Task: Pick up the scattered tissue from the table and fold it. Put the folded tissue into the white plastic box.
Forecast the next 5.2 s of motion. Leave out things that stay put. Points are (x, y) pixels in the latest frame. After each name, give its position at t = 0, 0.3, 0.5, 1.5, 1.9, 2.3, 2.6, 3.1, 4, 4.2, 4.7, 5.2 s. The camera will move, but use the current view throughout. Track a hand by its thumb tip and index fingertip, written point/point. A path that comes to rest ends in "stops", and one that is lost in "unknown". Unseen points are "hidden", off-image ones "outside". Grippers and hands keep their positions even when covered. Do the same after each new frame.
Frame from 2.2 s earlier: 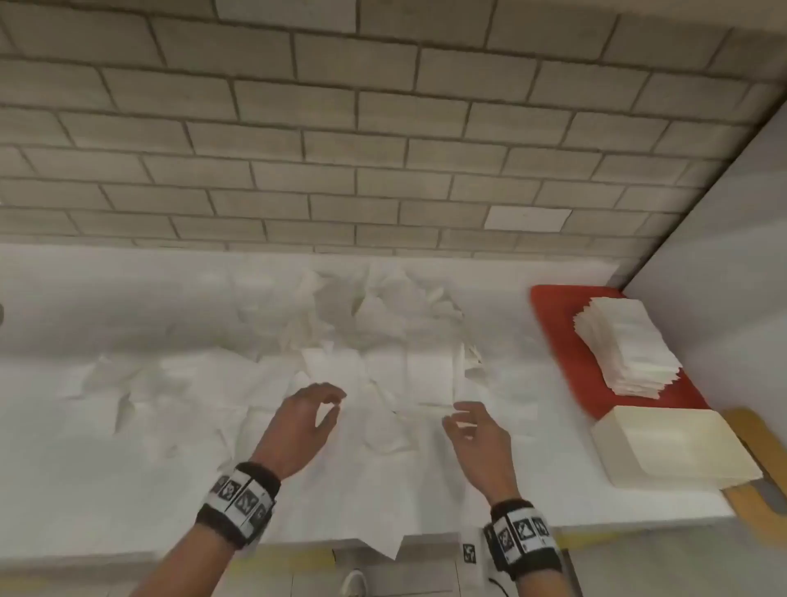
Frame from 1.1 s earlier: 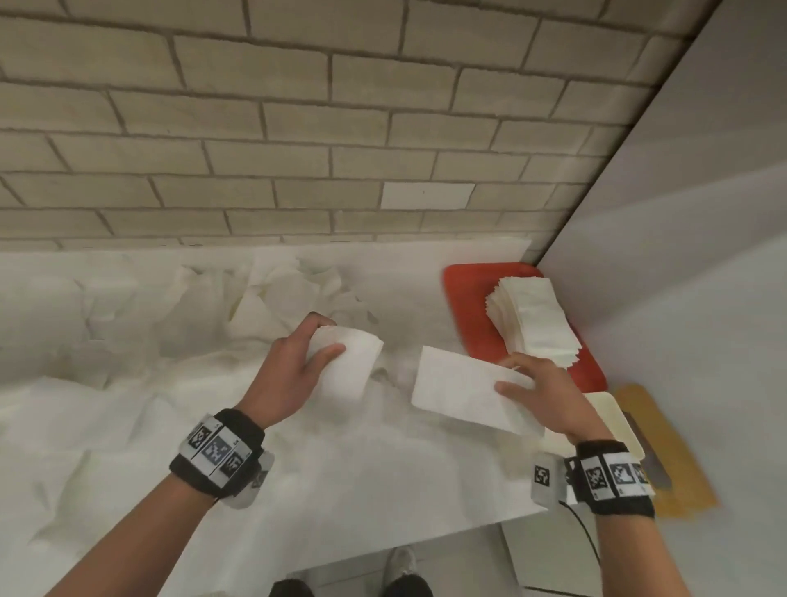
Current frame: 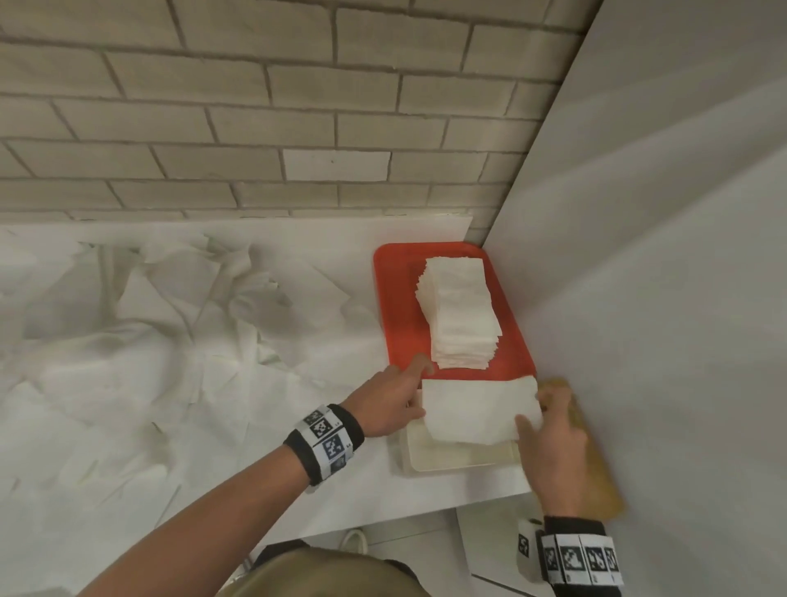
white tissue: (480, 410) (457, 434) (455, 437) hidden hidden hidden hidden hidden hidden hidden hidden hidden
white tissue: hidden hidden (330, 387) (448, 414) (461, 434) (437, 436) (437, 436) hidden hidden hidden hidden hidden
white tissue: hidden hidden hidden hidden hidden hidden hidden (353, 354) (454, 435) (457, 444) (457, 444) hidden
white tissue: hidden hidden hidden hidden hidden hidden (297, 338) (306, 329) (353, 374) (367, 364) (464, 392) (453, 435)
white tissue: hidden hidden hidden hidden hidden hidden hidden (277, 402) (353, 414) (377, 432) (377, 432) (360, 446)
left hand: (420, 411)/(433, 376) (391, 387)/(397, 373) (318, 399)/(324, 361) (416, 419)/(414, 395) (335, 381)/(337, 357) (261, 383)/(296, 331) (269, 342)/(282, 337) (307, 301)/(315, 307) (349, 355)/(319, 383) (368, 357)/(356, 368) (382, 406)/(362, 377) (335, 450)/(326, 441)
right hand: (526, 417)/(540, 402) (505, 427)/(505, 423) (497, 423)/(503, 414) (497, 412)/(513, 408) (531, 432)/(516, 420) (449, 415)/(456, 424) (449, 410)/(443, 420) (369, 321)/(382, 272) (497, 426)/(504, 417) (486, 399)/(506, 386) (517, 387)/(529, 378) (507, 433)/(507, 420)

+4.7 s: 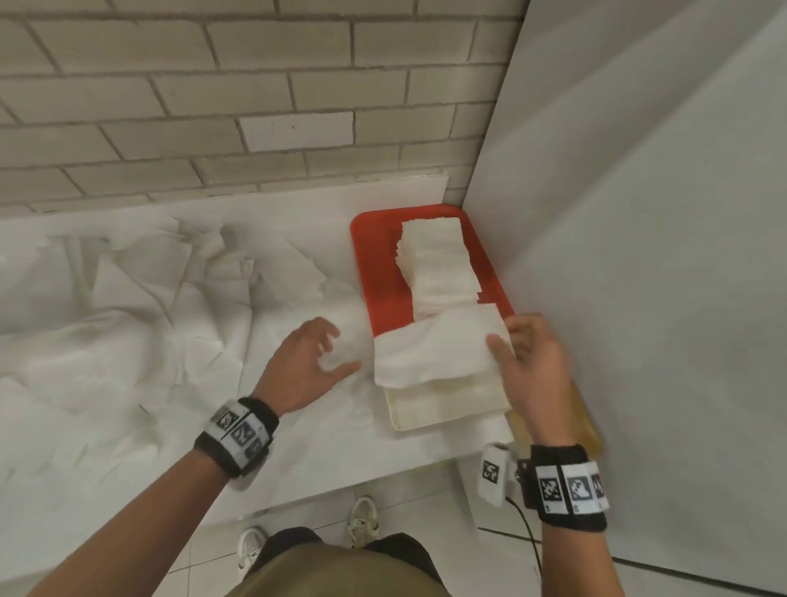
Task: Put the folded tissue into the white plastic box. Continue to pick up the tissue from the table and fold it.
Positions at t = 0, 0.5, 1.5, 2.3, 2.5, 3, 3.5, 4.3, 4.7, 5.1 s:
white tissue: (440, 346) (437, 392) hidden hidden hidden hidden hidden hidden hidden hidden
white tissue: (344, 400) (338, 406) (435, 370) (415, 394) (415, 394) (415, 394) (415, 394) hidden hidden hidden
white tissue: (290, 271) (290, 271) (290, 271) (290, 271) (290, 271) (325, 276) (316, 330) (368, 317) (400, 340) (441, 358)
white tissue: hidden hidden hidden hidden hidden hidden hidden (320, 408) (323, 404) (352, 404)
left hand: (361, 368)/(340, 342) (320, 416)/(314, 409) (404, 362)/(395, 322) (295, 316)/(288, 308) (312, 308)/(292, 281) (326, 278)/(299, 289) (327, 336)/(300, 337) (359, 350)/(347, 316) (378, 355)/(381, 318) (398, 365)/(411, 353)
right hand: (492, 336)/(502, 326) (489, 385)/(488, 372) (473, 368)/(486, 334) (458, 381)/(462, 373) (452, 374)/(459, 362) (378, 313)/(386, 297) (327, 323)/(323, 300) (395, 307)/(399, 303) (462, 309)/(431, 310) (453, 358)/(478, 309)

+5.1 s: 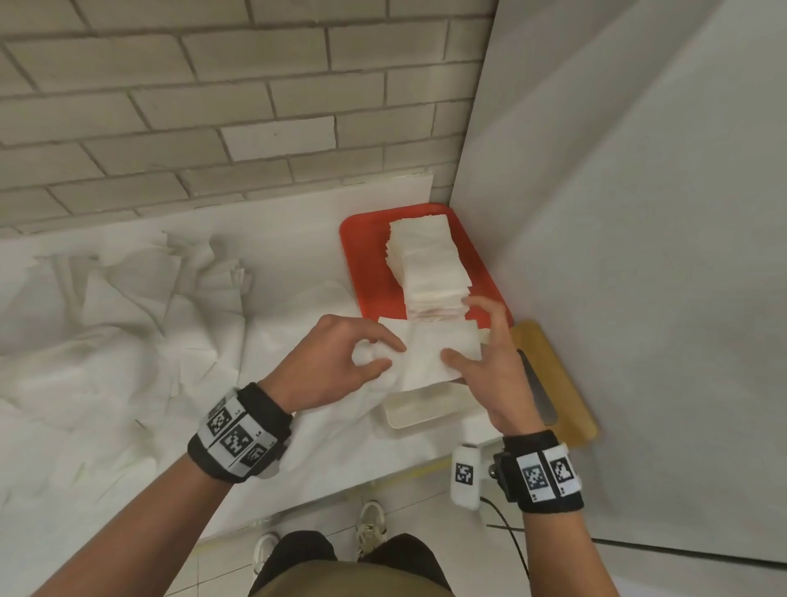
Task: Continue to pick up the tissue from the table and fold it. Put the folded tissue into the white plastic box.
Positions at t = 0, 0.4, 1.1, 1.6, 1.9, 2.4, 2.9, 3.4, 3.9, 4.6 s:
white tissue: (433, 351) (428, 386) hidden hidden hidden hidden hidden hidden hidden hidden
white tissue: (344, 400) (354, 370) (435, 376) (429, 384) (427, 386) (427, 386) hidden hidden hidden hidden
white tissue: (307, 314) (307, 314) (307, 314) (307, 314) (313, 302) (378, 316) (442, 359) (409, 392) (409, 392) hidden
white tissue: hidden hidden hidden hidden hidden hidden hidden hidden (196, 444) (365, 371)
white tissue: hidden hidden hidden hidden hidden hidden hidden hidden (144, 447) (250, 374)
left hand: (391, 361)/(403, 348) (376, 348)/(385, 309) (405, 373)/(412, 335) (293, 323)/(265, 302) (300, 321)/(288, 316) (386, 322)/(376, 316) (417, 364)/(412, 334) (306, 374)/(304, 368) (118, 487)/(105, 428) (193, 345)/(174, 347)
right hand: (445, 351)/(466, 301) (456, 377)/(459, 373) (494, 352)/(493, 347) (491, 368)/(483, 350) (483, 367)/(483, 346) (479, 336)/(478, 326) (475, 356)/(495, 330) (445, 345)/(456, 336) (186, 421)/(234, 394) (386, 381)/(399, 356)

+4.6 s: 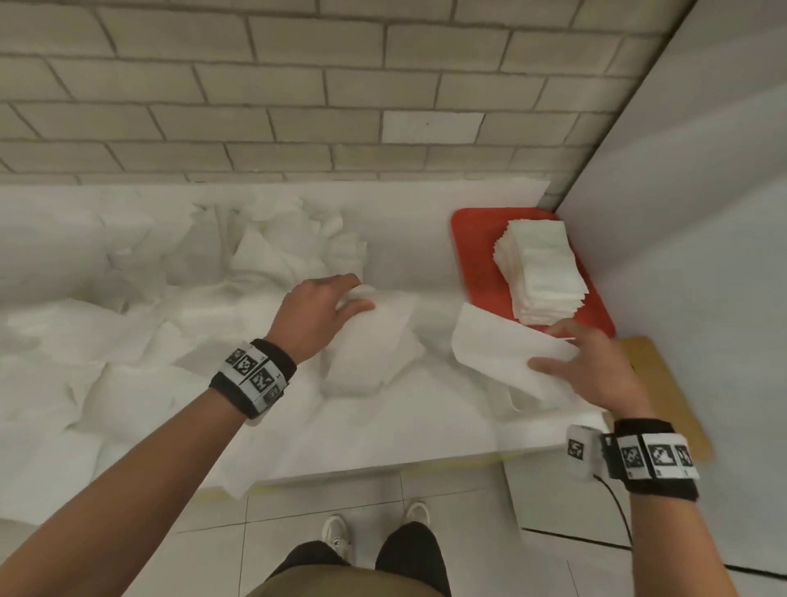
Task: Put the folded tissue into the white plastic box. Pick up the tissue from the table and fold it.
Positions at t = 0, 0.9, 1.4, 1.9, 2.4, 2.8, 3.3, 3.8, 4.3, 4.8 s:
white tissue: (507, 353) (552, 343) (569, 382) hidden hidden hidden hidden hidden hidden hidden
white tissue: (373, 338) (453, 316) (494, 316) (541, 364) (564, 381) stops
white tissue: hidden hidden hidden hidden hidden hidden (318, 401) (296, 407) stops
white tissue: hidden hidden hidden hidden hidden hidden hidden hidden (218, 377) (196, 347)
left hand: (373, 302)/(352, 301) (490, 276)/(464, 297) (548, 269)/(519, 296) (545, 348)/(540, 328) (387, 353)/(386, 345) (243, 371)/(193, 380) (257, 376)/(232, 369) (280, 399)/(252, 404) (224, 379)/(201, 383) (166, 348)/(169, 314)
right hand: (528, 365)/(543, 345) (606, 314)/(617, 307) (598, 351)/(600, 333) (621, 363)/(640, 339) (540, 345)/(539, 341) (292, 387)/(324, 366) (338, 371)/(343, 365) (320, 381)/(346, 376) (332, 388)/(341, 389) (299, 375)/(313, 381)

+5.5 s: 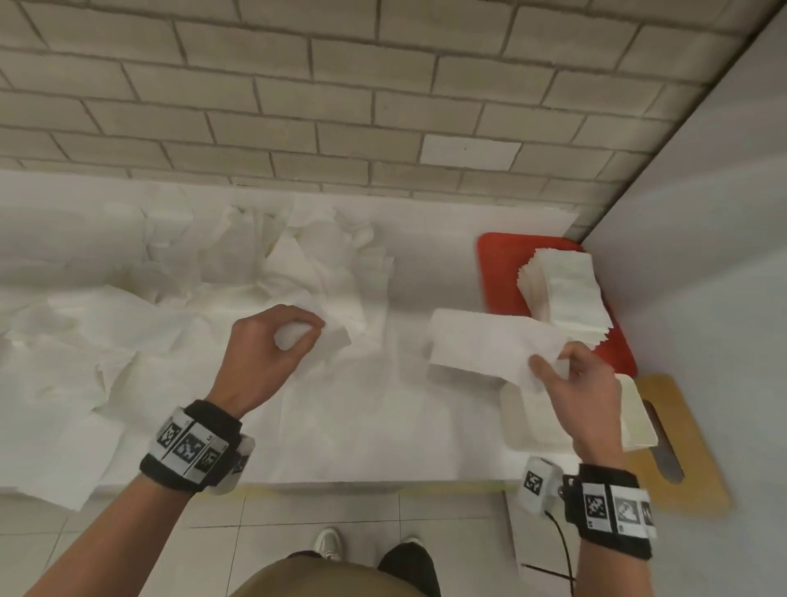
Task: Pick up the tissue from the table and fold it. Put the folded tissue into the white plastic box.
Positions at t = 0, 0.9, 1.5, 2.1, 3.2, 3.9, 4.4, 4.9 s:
white tissue: (494, 347) (639, 424) hidden hidden hidden hidden hidden hidden
white tissue: (310, 338) (589, 366) (570, 404) (583, 412) hidden hidden hidden hidden
white tissue: (413, 361) (413, 361) (413, 361) (432, 359) (566, 412) (588, 426) hidden hidden
white tissue: hidden hidden hidden (308, 399) (563, 398) (619, 388) (625, 414) (597, 419)
left hand: (316, 334)/(322, 327) (600, 373)/(609, 374) (410, 396)/(416, 386) (317, 407)/(287, 399) (533, 351)/(536, 351) (546, 402)/(540, 393) (589, 404)/(585, 353) (555, 404)/(562, 370)
right hand: (533, 360)/(548, 367) (638, 379)/(649, 353) (611, 406)/(628, 391) (436, 343)/(452, 334) (610, 415)/(613, 414) (635, 396)/(651, 384) (624, 404)/(629, 392) (598, 407)/(614, 396)

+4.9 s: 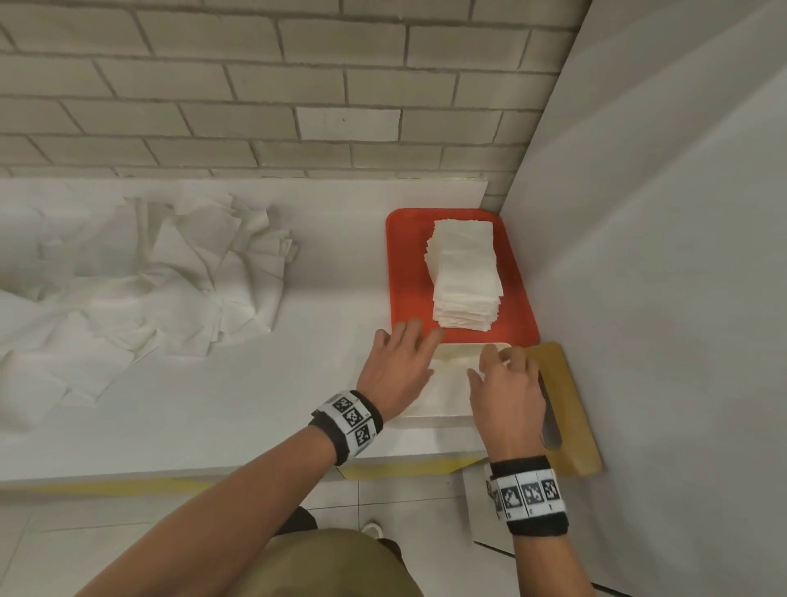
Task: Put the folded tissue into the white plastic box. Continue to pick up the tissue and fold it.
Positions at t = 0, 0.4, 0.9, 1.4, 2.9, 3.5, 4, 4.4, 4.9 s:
white tissue: (449, 388) (416, 377) (416, 377) (416, 377) hidden hidden hidden hidden hidden
white tissue: hidden hidden (196, 289) (134, 299) (418, 351) (394, 367) stops
white tissue: hidden hidden hidden hidden hidden hidden (197, 244) (132, 230) (121, 241)
white tissue: hidden hidden hidden hidden hidden hidden (255, 289) (237, 288) (144, 268)
left hand: (427, 376)/(432, 341) (297, 317)/(297, 305) (177, 300)/(190, 290) (123, 292)/(118, 293) (378, 344)/(364, 314) (276, 293)/(277, 275) (172, 259)/(176, 241) (130, 210)/(109, 213) (150, 253)/(156, 244)
right hand: (468, 377)/(485, 364) (426, 394)/(435, 375) (241, 261)/(245, 256) (207, 257)/(232, 245) (467, 357)/(502, 345) (423, 334)/(433, 330) (252, 282)/(268, 266) (236, 274)/(245, 268) (152, 241)/(160, 242)

